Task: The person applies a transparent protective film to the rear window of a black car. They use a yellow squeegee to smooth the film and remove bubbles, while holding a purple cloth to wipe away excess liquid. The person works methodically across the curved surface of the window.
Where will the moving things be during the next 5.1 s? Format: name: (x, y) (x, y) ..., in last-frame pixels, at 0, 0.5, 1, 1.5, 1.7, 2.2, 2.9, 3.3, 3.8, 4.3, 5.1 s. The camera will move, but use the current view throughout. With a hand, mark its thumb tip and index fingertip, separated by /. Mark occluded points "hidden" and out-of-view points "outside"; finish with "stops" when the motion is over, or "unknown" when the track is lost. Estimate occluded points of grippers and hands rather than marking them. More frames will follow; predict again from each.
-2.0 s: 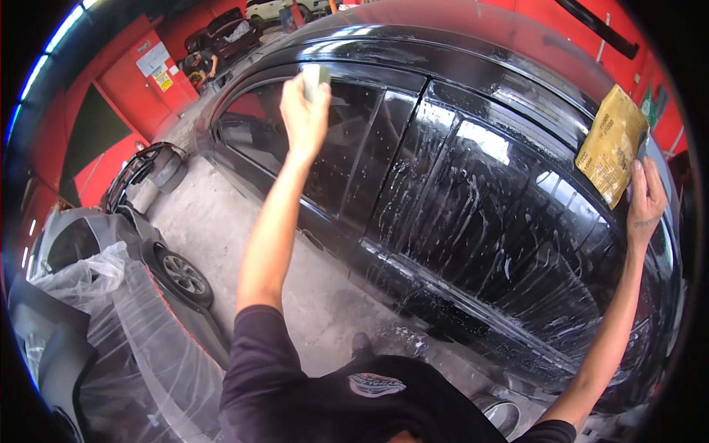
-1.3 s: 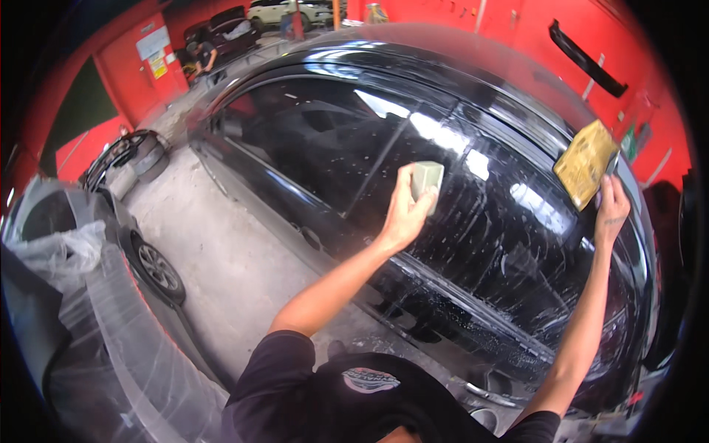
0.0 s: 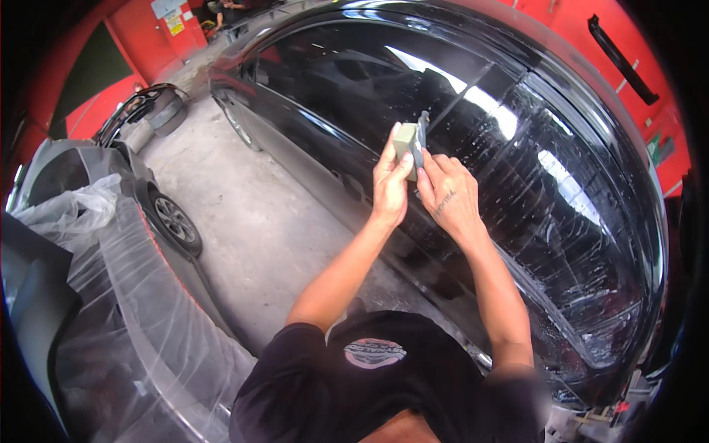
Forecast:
pale green sanding block: (405, 146) (387, 148) (404, 152) (427, 142) (427, 110) (489, 61) (505, 69) (509, 67) (489, 55) (494, 67) (525, 80)
yellow-backed sandpaper sheet: (420, 142) (402, 159) (411, 156) (435, 149) (435, 105) (496, 59) (514, 72) (518, 72) (497, 58) (501, 69) (532, 81)
purple cloth: hidden hidden (423, 181) (445, 182) (485, 161) (608, 117) stops
left hand: (410, 154)/(401, 127) (396, 154)/(391, 138) (414, 164)/(408, 150) (438, 157)/(420, 133) (443, 127)/(424, 102) (487, 77)/(490, 53) (496, 84)/(511, 66) (498, 81)/(516, 66) (474, 65)/(493, 49) (481, 76)/(501, 64) (511, 92)/(528, 75)
right hand: (422, 173)/(425, 151) (415, 184)/(417, 160) (409, 178)/(420, 150) (433, 172)/(442, 142) (479, 156)/(483, 132) (613, 117)/(616, 108) (611, 116)/(613, 107) (615, 120)/(617, 111) stops

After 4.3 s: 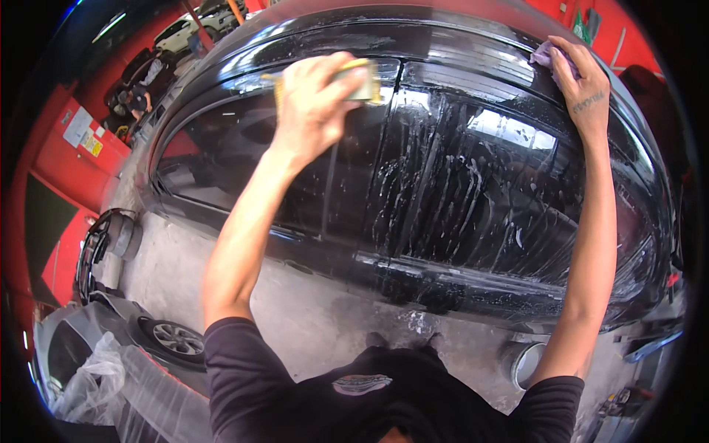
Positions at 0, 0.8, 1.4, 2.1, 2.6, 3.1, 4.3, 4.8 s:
pale green sanding block: (359, 83) (408, 74) (365, 67) (448, 85) (396, 59) (347, 38) (233, 50) (208, 63)
yellow-backed sandpaper sheet: (370, 80) (419, 70) (380, 63) (459, 78) (410, 58) (353, 31) (189, 94) (173, 109)
left hand: (351, 103)/(364, 75) (398, 100)/(409, 66) (366, 94)/(366, 56) (435, 107)/(452, 76) (388, 81)/(394, 51) (357, 56)/(351, 34) (240, 51)/(231, 42) (223, 63)/(217, 57)

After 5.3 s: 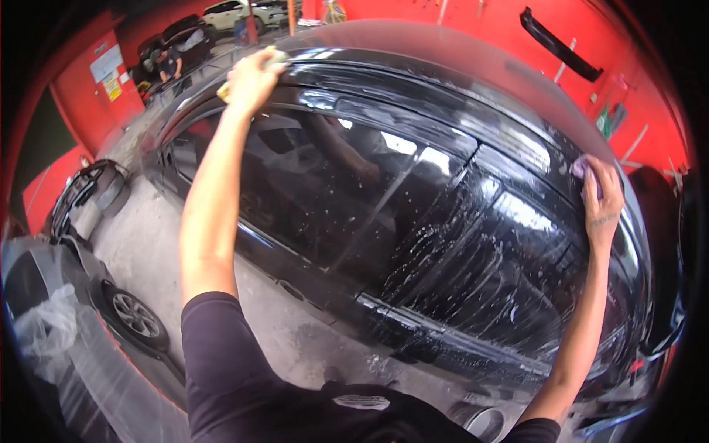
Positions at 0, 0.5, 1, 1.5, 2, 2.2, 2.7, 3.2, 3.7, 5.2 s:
pale green sanding block: (276, 59) (289, 60) (299, 69) (321, 70) (319, 69) (497, 113) (488, 108) (504, 113) (485, 99) (525, 121)
yellow-backed sandpaper sheet: (226, 90) (240, 94) (250, 104) (268, 106) (265, 98) (417, 97) (402, 87) (423, 89) (406, 76) (457, 84)
left hand: (277, 66)/(278, 53) (300, 68)/(295, 55) (307, 78)/(300, 65) (334, 77)/(326, 64) (326, 77)/(318, 62) (497, 129)/(492, 108) (481, 120)/(483, 100) (501, 131)/(507, 109) (479, 111)/(483, 90) (515, 132)/(524, 116)

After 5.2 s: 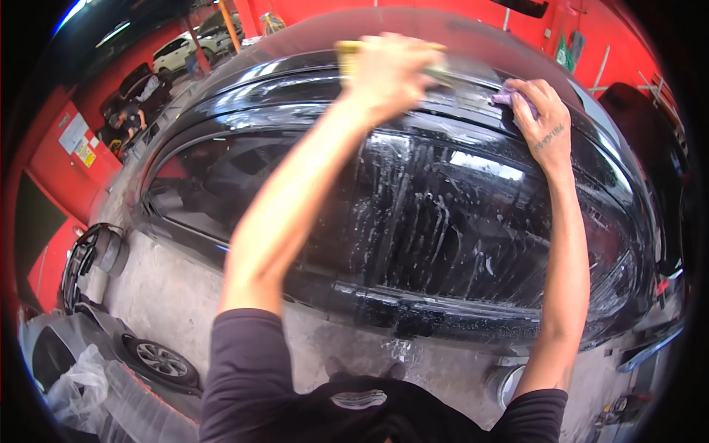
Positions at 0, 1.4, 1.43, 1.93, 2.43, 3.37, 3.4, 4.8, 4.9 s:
pale green sanding block: (431, 68) (303, 65) (336, 63) (299, 66) (268, 80) (201, 114) (206, 109) (199, 95) (187, 103)
yellow-backed sandpaper sheet: (349, 60) (237, 83) (262, 77) (232, 93) (210, 118) (174, 155) (178, 154) (170, 134) (161, 143)
purple cloth: (505, 97) (507, 94) (507, 96) (506, 94) (511, 92) (517, 95) (517, 94) (545, 101) (534, 97)
left hand: (425, 82)/(429, 63) (308, 79)/(305, 57) (337, 79)/(335, 57) (313, 76)/(308, 64) (283, 93)/(278, 80) (228, 108)/(220, 100) (215, 111)/(206, 104) (207, 101)/(202, 92) (195, 108)/(189, 100)
right hand: (517, 98)/(512, 84) (518, 97)/(514, 84) (519, 97)/(515, 84) (520, 98)/(516, 85) (524, 95)/(519, 84) (532, 97)/(528, 87) (529, 95)/(525, 86) (556, 101)/(553, 91) (543, 97)/(540, 89)

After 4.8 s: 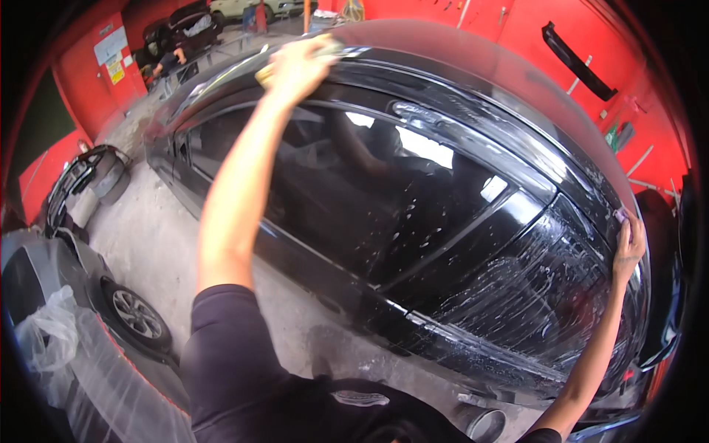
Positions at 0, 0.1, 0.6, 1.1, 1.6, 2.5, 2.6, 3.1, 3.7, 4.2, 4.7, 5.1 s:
pale green sanding block: (327, 49) (305, 50) (304, 62) (306, 87) (313, 86) (305, 83) (371, 94) (395, 117) (343, 104) (287, 87) (308, 84) (365, 92)
yellow-backed sandpaper sheet: (266, 76) (249, 82) (254, 101) (257, 133) (273, 143) (267, 143) (310, 150) (336, 165) (327, 99) (248, 142) (263, 139) (303, 143)
left hand: (336, 60)/(330, 46) (313, 60)/(307, 47) (316, 68)/(305, 56) (317, 98)/(304, 83) (326, 93)/(310, 85) (315, 86)/(295, 84) (375, 104)/(358, 90) (402, 132)/(390, 112) (355, 120)/(342, 105) (294, 93)/(280, 85) (318, 89)/(301, 81) (372, 102)/(359, 89)
right hand: (629, 220)/(629, 210) (623, 213)/(622, 204) (623, 214)/(623, 204) (622, 214)/(622, 205) (623, 212)/(622, 201) (623, 210)/(622, 199) (622, 209)/(621, 198) (624, 214)/(623, 202) (628, 218)/(629, 206) (626, 215)/(625, 203) stops

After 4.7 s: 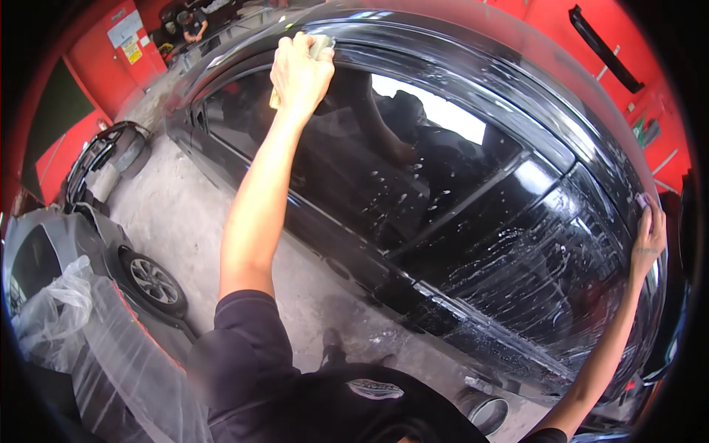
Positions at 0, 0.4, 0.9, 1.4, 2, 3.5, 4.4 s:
pale green sanding block: (320, 45) (376, 51) (343, 48) (295, 54) (356, 63) (442, 72) (395, 69)
yellow-backed sandpaper sheet: (275, 99) (312, 101) (322, 41) (266, 108) (332, 56) (364, 113) (332, 113)
left hand: (330, 50)/(313, 43) (384, 61)/(369, 48) (355, 57)/(339, 47) (308, 58)/(292, 55) (372, 73)/(352, 59) (448, 91)/(438, 72) (406, 84)/(390, 66)

